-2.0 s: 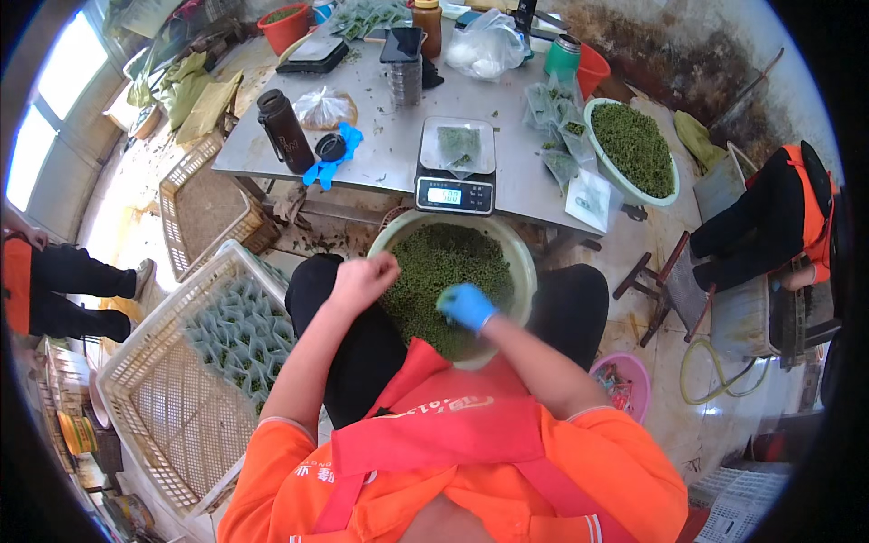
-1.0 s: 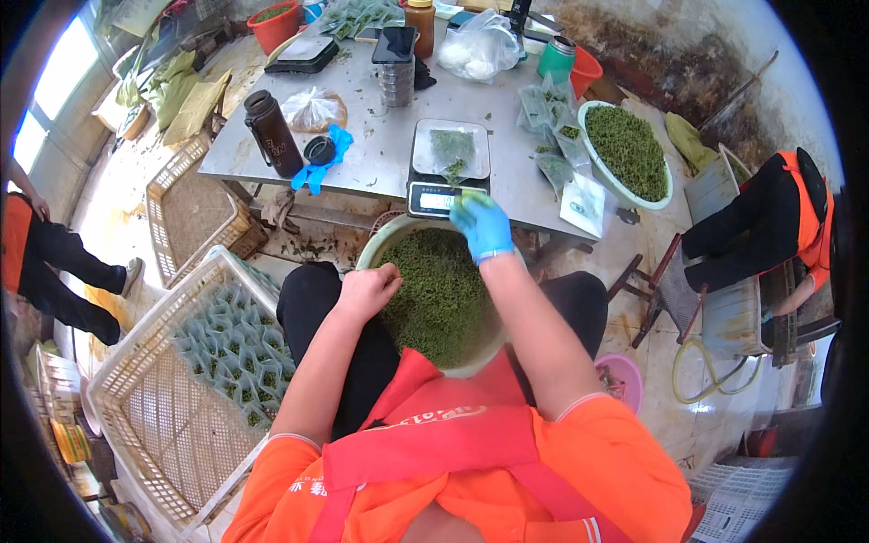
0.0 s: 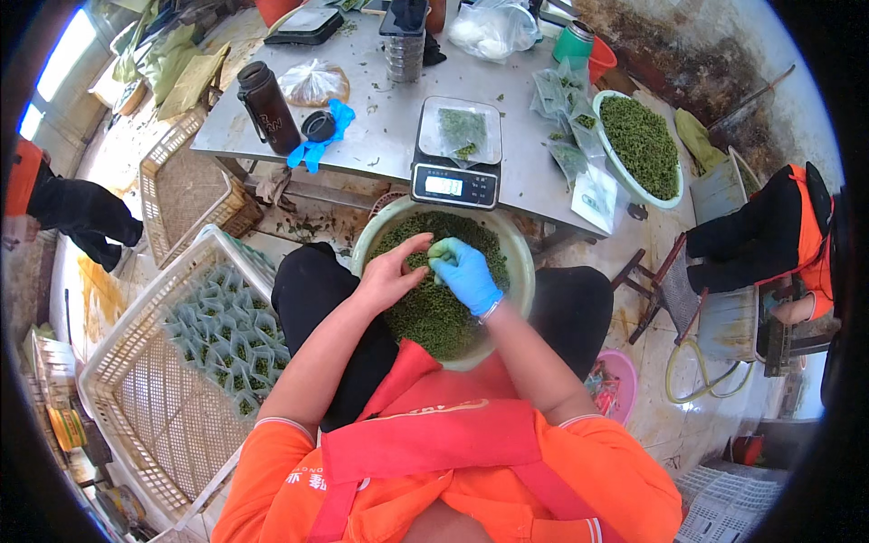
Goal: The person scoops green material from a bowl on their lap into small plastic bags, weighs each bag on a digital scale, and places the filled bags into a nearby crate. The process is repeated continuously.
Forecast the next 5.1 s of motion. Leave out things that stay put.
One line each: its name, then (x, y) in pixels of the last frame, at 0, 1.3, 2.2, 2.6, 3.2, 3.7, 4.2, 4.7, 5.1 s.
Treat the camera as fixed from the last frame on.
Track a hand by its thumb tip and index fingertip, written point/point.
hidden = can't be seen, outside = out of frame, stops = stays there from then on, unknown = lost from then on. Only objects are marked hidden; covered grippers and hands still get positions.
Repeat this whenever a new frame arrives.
small clear bag of green peppercorns: (462, 133) (462, 133) (395, 173) (390, 170) (383, 177) (165, 338) (221, 379) hidden hidden
small clear bag of green peppercorns: (568, 160) (568, 160) (568, 160) (568, 160) (556, 156) (470, 146) stops
left hand: (422, 270)/(426, 239) (384, 189)/(378, 170) (397, 193)/(382, 160) (395, 191)/(380, 161) (383, 183)/(364, 173) (177, 341)/(168, 337) (222, 364)/(207, 364) (311, 292)/(305, 274) (393, 230)/(389, 222)
right hand: (433, 263)/(432, 256) (459, 181)/(462, 159) (405, 194)/(397, 178) (409, 203)/(397, 178) (558, 148)/(556, 136) (492, 198)/(488, 176) (433, 324)/(427, 308) (437, 332)/(436, 328) (460, 297)/(454, 278)

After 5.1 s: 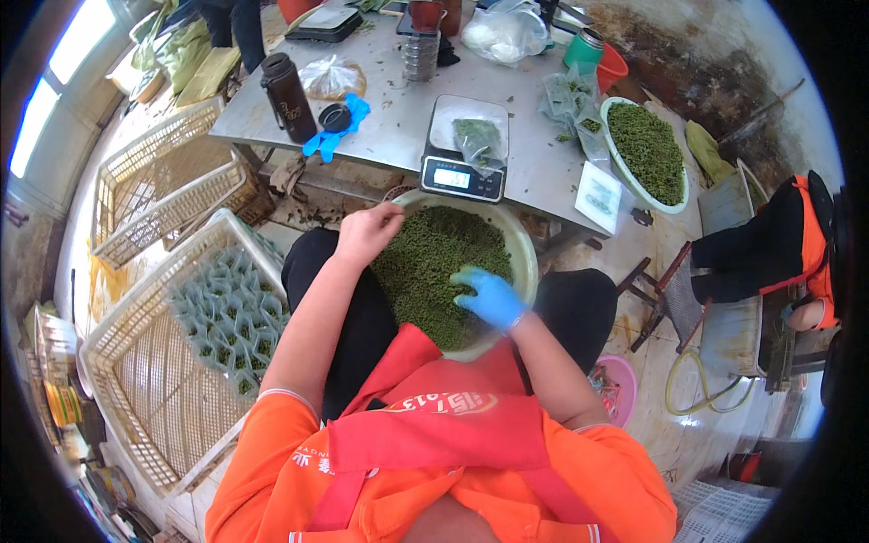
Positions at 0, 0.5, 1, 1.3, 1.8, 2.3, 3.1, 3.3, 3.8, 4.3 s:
left hand: (400, 219)/(397, 212) (410, 237)/(408, 232) (439, 259)/(442, 253) (428, 250)/(429, 245) (441, 258)/(445, 237) (433, 245)/(435, 238) (433, 248)/(434, 243) (431, 248)/(432, 243) (427, 247)/(430, 244) (431, 257)/(431, 250)
right hand: (462, 289)/(458, 270) (477, 182)/(476, 166) (461, 230)/(464, 213) (479, 184)/(482, 160) (449, 252)/(453, 245) (478, 237)/(472, 228) (489, 228)/(488, 205) (476, 215)/(474, 192) (479, 188)/(480, 161) (453, 286)/(458, 279)

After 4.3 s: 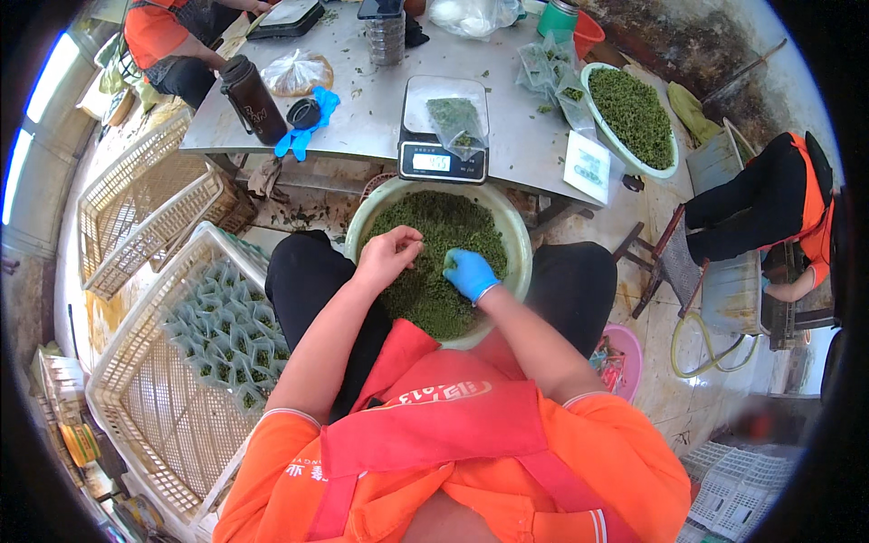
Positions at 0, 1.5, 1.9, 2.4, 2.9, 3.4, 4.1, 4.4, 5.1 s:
left hand: (418, 247)/(417, 240) (418, 247)/(418, 239) (421, 247)/(422, 240) (420, 248)/(420, 241) (423, 249)/(423, 242) (428, 254)/(429, 252) (411, 255)/(407, 245) (436, 259)/(436, 248) (419, 243)/(418, 246)
right hand: (445, 272)/(449, 265) (460, 172)/(465, 143) (471, 207)/(471, 184) (456, 166)/(457, 137) (443, 274)/(450, 265) (455, 243)/(452, 236) (442, 263)/(441, 256) (449, 250)/(446, 246) (466, 163)/(464, 151)

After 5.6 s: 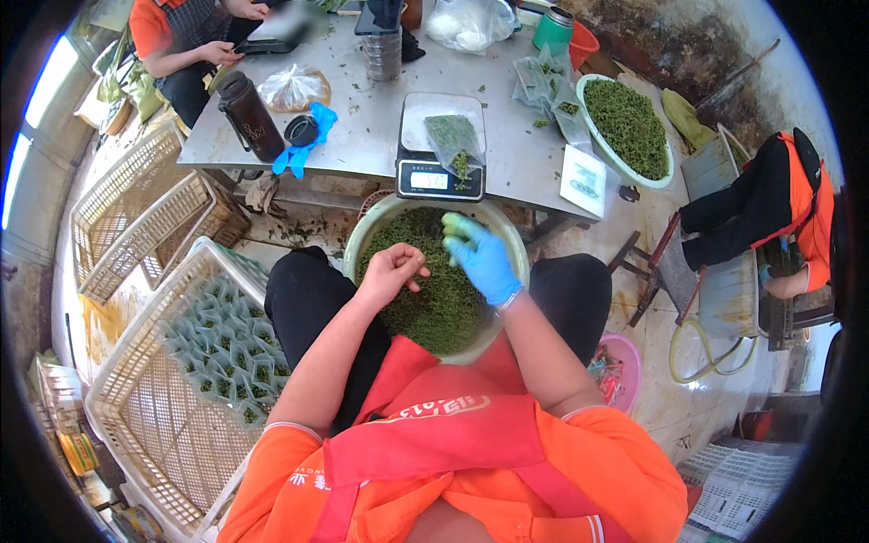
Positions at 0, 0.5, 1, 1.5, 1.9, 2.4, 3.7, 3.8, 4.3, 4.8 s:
small clear bag of green peppercorns: (454, 141) (454, 141) (454, 141) (454, 141) (452, 140) (382, 158) (387, 179) (370, 176) (365, 175) (232, 255)
small clear bag of green peppercorns: (570, 117) (570, 117) (570, 117) (570, 117) (570, 117) (570, 117) (570, 117) (570, 117) (566, 102) (447, 128)
left hand: (420, 258)/(422, 260) (419, 270)/(417, 269) (409, 257)/(409, 258) (423, 271)/(420, 264) (422, 262)/(420, 252) (380, 188)/(367, 174) (386, 203)/(372, 172) (380, 190)/(358, 174) (381, 185)/(344, 172) (224, 270)/(223, 257)
right hand: (447, 242)/(447, 219) (430, 274)/(426, 265) (464, 225)/(460, 215) (457, 210)/(454, 186) (454, 185)/(457, 156) (393, 193)/(383, 171) (396, 206)/(380, 190) (441, 179)/(431, 160) (571, 104)/(568, 96) (498, 171)/(493, 151)

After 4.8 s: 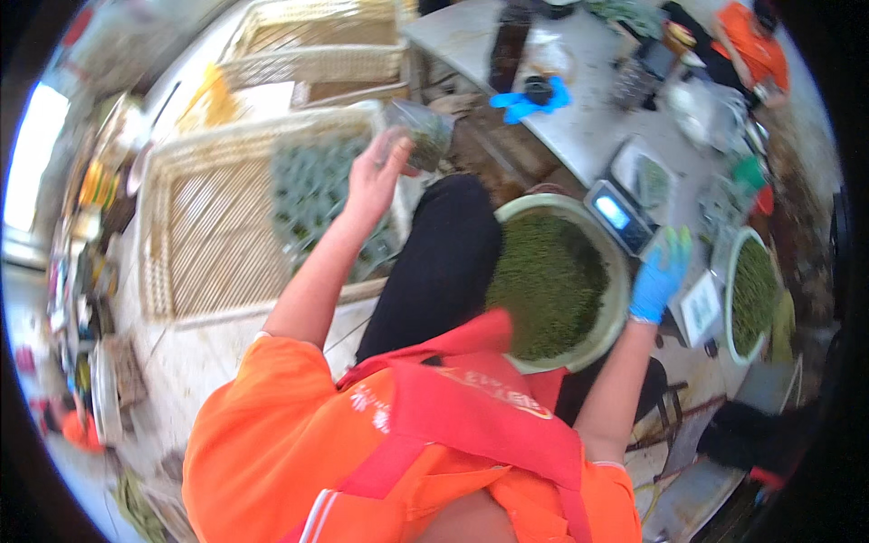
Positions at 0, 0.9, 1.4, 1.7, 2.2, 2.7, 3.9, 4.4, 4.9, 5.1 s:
small clear bag of green peppercorns: (418, 136) (290, 248) hidden hidden hidden hidden hidden hidden hidden hidden
left hand: (405, 142)/(405, 131) (275, 245)/(272, 232) (279, 270)/(284, 255) (287, 254)/(292, 234) (526, 219)/(535, 210) (549, 248)/(558, 237) (561, 271)/(573, 245) (553, 274)/(554, 271) (558, 271)/(575, 245) (555, 275)/(560, 269)
right hand: (658, 246)/(667, 228) (552, 297)/(552, 285) (530, 308)/(532, 295) (499, 336)/(499, 327) (612, 255)/(625, 235) (620, 228)/(631, 220) (597, 265)/(601, 257) (607, 253)/(620, 236) (572, 274)/(581, 273) (580, 277)/(586, 264)

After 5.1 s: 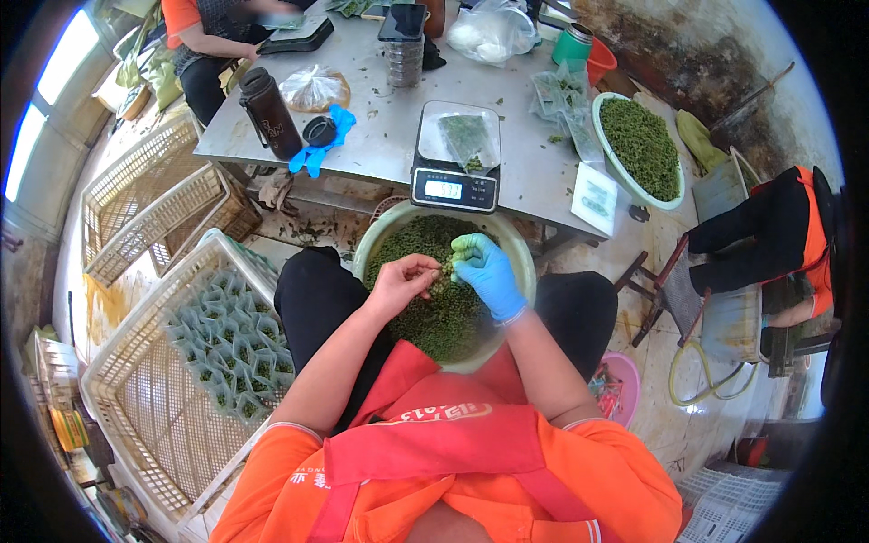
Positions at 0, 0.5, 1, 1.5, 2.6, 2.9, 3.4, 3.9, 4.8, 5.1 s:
left hand: (436, 276)/(438, 268) (426, 266)/(425, 256) (419, 254)/(418, 245) (426, 262)/(425, 253) (430, 267)/(428, 257) (425, 260)/(425, 252) (407, 251)/(407, 243) (414, 257)/(416, 252) stops
right hand: (456, 265)/(454, 250) (458, 258)/(451, 248) (498, 211)/(493, 201) (488, 190)/(489, 170) (466, 184)/(467, 161) (461, 234)/(456, 218) (434, 352)/(431, 349) (477, 195)/(474, 182) (471, 210)/(472, 209) (460, 246)/(463, 252)

